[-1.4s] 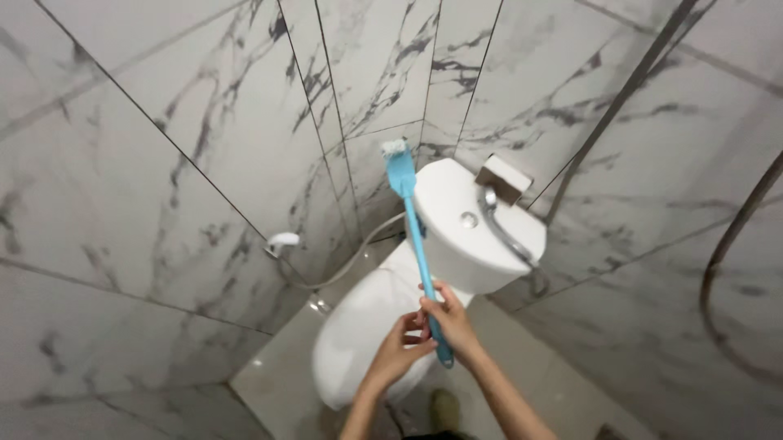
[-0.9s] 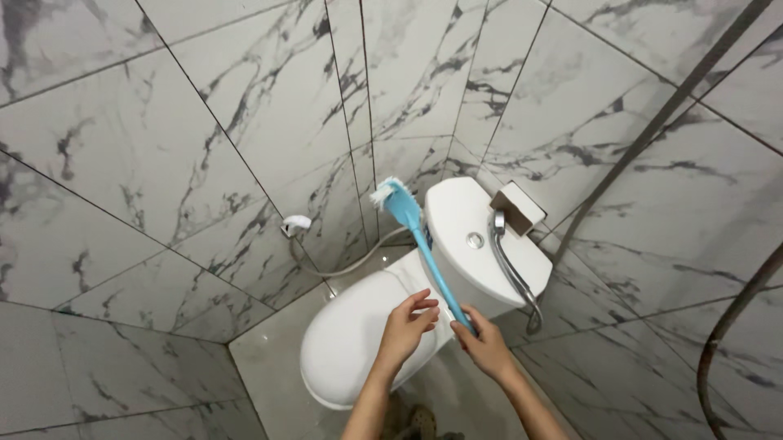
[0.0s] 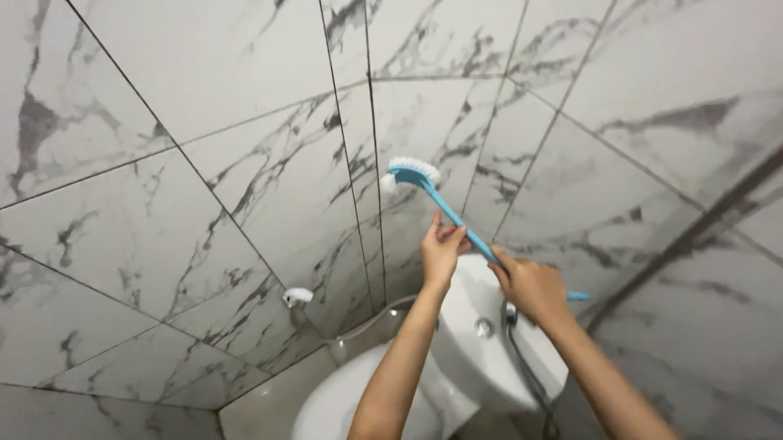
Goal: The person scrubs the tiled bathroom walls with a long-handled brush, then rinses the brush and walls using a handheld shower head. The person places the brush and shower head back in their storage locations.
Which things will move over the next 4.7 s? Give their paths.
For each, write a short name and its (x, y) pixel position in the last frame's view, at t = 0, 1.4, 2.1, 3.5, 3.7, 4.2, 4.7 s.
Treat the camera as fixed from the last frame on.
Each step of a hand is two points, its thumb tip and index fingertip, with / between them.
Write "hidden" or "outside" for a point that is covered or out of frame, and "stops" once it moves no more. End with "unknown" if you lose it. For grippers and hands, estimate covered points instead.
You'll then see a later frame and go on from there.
blue long-handled scrub brush: (471, 237) (480, 186) (460, 181) (518, 205) (507, 204) (457, 213) (470, 204)
left hand: (462, 231)/(442, 212) (488, 191)/(466, 175) (469, 187)/(451, 175) (529, 213)/(511, 198) (519, 208)/(495, 186) (432, 254)/(438, 258) (428, 276)/(434, 273)
right hand: (491, 267)/(491, 248) (497, 206)/(500, 191) (481, 201)/(483, 185) (533, 231)/(537, 215) (520, 231)/(526, 216) (449, 252)/(437, 267) (455, 243)/(444, 263)

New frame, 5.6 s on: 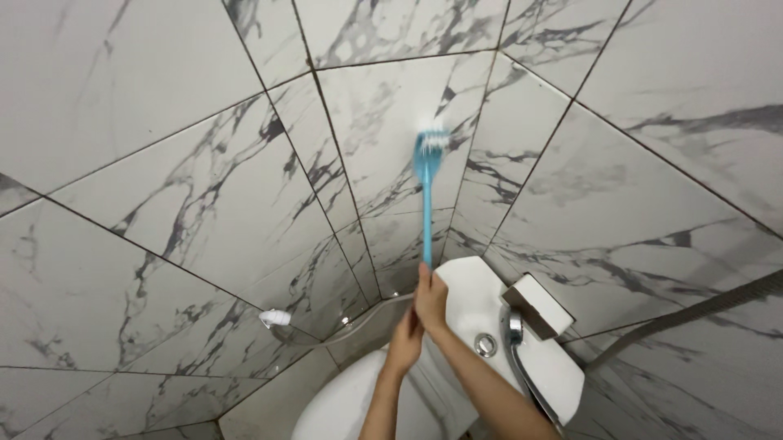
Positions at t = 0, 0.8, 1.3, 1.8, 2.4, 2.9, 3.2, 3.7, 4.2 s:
blue long-handled scrub brush: (427, 232) (403, 236) (391, 244) (393, 255) (400, 282) (447, 272) (466, 246) (470, 266) (504, 221)
left hand: (423, 319)/(418, 296) (416, 322)/(416, 309) (412, 334)/(413, 323) (409, 342)/(409, 334) (422, 366)/(426, 362) (437, 300)/(436, 292) (448, 256)/(445, 242) (461, 268)/(466, 264) (488, 234)/(480, 211)
right hand: (424, 265)/(418, 287) (403, 269)/(408, 288) (396, 283)/(402, 304) (397, 291)/(400, 313) (403, 310)/(408, 333) (460, 284)/(448, 265) (477, 258)/(460, 239) (475, 277)/(463, 266) (512, 225)/(514, 218)

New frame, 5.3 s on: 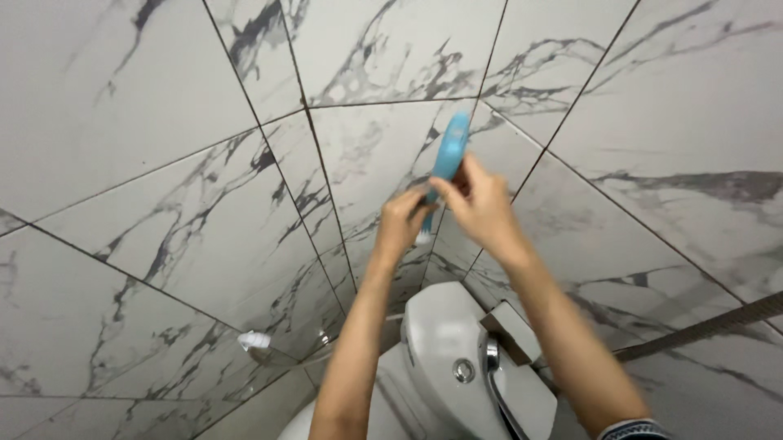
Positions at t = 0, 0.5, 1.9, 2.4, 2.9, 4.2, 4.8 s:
blue long-handled scrub brush: (438, 183) (432, 179) (425, 290) (456, 292) (414, 276) (401, 250) (382, 255)
left hand: (431, 207)/(431, 193) (425, 206)/(418, 191) (414, 290)/(421, 276) (446, 278)/(443, 274) (405, 270)/(406, 263) (391, 250)/(375, 255) (371, 258)/(355, 263)
right hand: (436, 181)/(447, 175) (430, 188)/(443, 178) (444, 313)/(449, 295) (468, 305)/(460, 287) (431, 287)/(416, 273) (408, 252)/(381, 251) (383, 254)/(363, 256)

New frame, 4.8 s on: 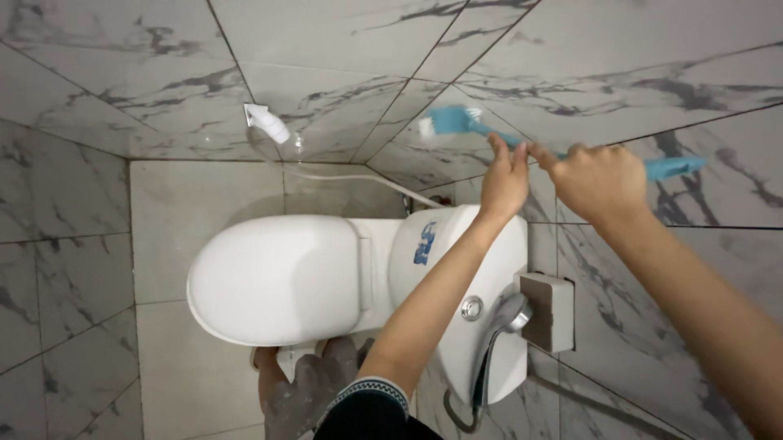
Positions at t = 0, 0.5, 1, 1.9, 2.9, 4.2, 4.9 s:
blue long-handled scrub brush: (548, 154) (566, 168) (490, 163) (527, 177) (459, 208) (444, 388) outside
chrome handheld shower head: (498, 332) (498, 332) (498, 332) (498, 332) hidden (610, 397) outside
left hand: (526, 147)/(492, 136) (539, 159)/(514, 156) (476, 162)/(468, 167) (486, 179)/(495, 172) (475, 244)/(491, 236) (465, 422)/(471, 400) outside
right hand: (562, 159)/(533, 145) (573, 173)/(548, 163) (505, 176)/(483, 158) (531, 186)/(522, 179) (505, 271)/(512, 255) outside outside

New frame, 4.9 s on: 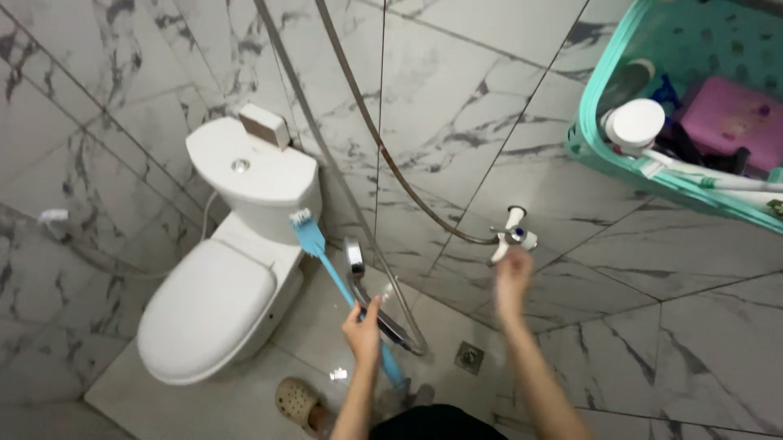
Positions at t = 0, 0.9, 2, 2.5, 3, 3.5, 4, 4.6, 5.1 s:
blue long-handled scrub brush: (350, 299) (351, 305) (341, 313) (341, 316) (337, 318) (339, 317) (331, 339) outside (154, 385)
chrome handheld shower head: (360, 281) (371, 290) (356, 297) (355, 299) (350, 298) (352, 296) (331, 313) (177, 397) outside
left hand: (376, 300)/(370, 303) (386, 308)/(379, 307) (375, 313)/(370, 319) (376, 315)/(367, 313) (371, 314)/(365, 321) (374, 315)/(368, 319) (357, 324)/(352, 328) (227, 438)/outside (158, 383)/(164, 380)
right hand: (505, 257)/(510, 250) (550, 232)/(541, 240) (554, 227)/(544, 238) (556, 231)/(547, 239) (557, 232)/(546, 242) (501, 281)/(516, 269) (365, 347)/(353, 316) (208, 389)/(191, 378) outside

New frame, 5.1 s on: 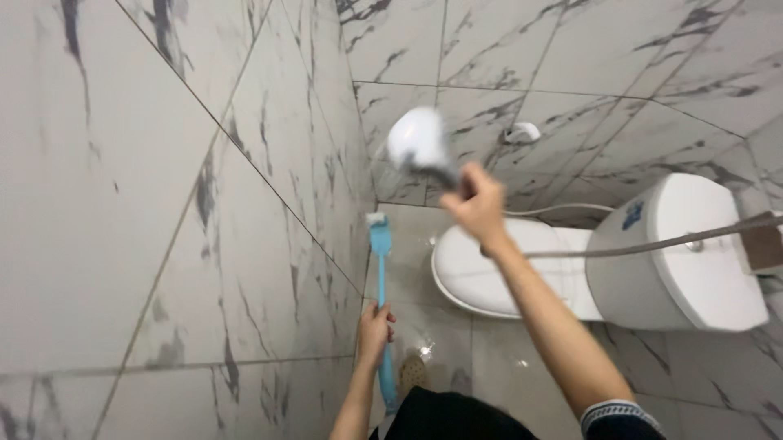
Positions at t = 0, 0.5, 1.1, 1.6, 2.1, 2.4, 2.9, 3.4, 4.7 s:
blue long-handled scrub brush: (382, 299) (398, 251) (448, 179) (483, 63) (485, 60) (490, 118) (462, 104) (438, 68) (419, 145)
chrome handheld shower head: (431, 153) outside outside outside outside (580, 1) outside outside (474, 7)
left hand: (386, 305)/(386, 303) (403, 256)/(401, 258) (458, 190)/(450, 194) (490, 86)/(471, 63) (493, 85)/(476, 63) (501, 137)/(483, 116) (472, 124)/(455, 102) (449, 98)/(432, 73) (428, 149)/(408, 140)
right hand: (447, 190)/(462, 185) (569, 33)/(580, 42) outside outside (598, 14)/(613, 26) (580, 25)/(596, 30) (535, 9)/(553, 14) outside (479, 29)/(503, 34)

